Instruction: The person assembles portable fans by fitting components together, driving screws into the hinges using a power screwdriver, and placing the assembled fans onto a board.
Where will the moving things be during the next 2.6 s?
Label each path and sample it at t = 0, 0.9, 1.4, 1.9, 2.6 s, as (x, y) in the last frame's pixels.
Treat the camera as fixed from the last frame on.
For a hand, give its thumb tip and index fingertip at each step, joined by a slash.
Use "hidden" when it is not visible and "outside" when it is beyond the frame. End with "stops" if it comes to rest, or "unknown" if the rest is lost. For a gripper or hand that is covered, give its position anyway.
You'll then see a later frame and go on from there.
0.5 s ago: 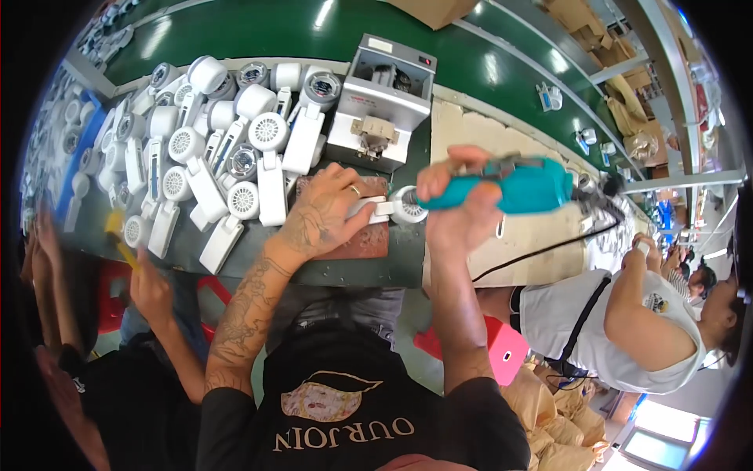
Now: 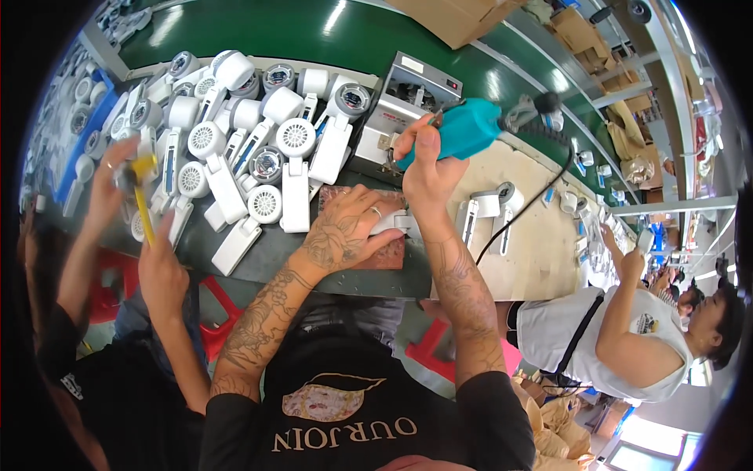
teal power screwdriver: (456, 132) (473, 179) (461, 133) (492, 196) (479, 208)
right hand: (425, 126)/(414, 125) (448, 175)/(431, 175) (428, 128)/(420, 122) (467, 194)/(444, 174) (450, 206)/(435, 198)

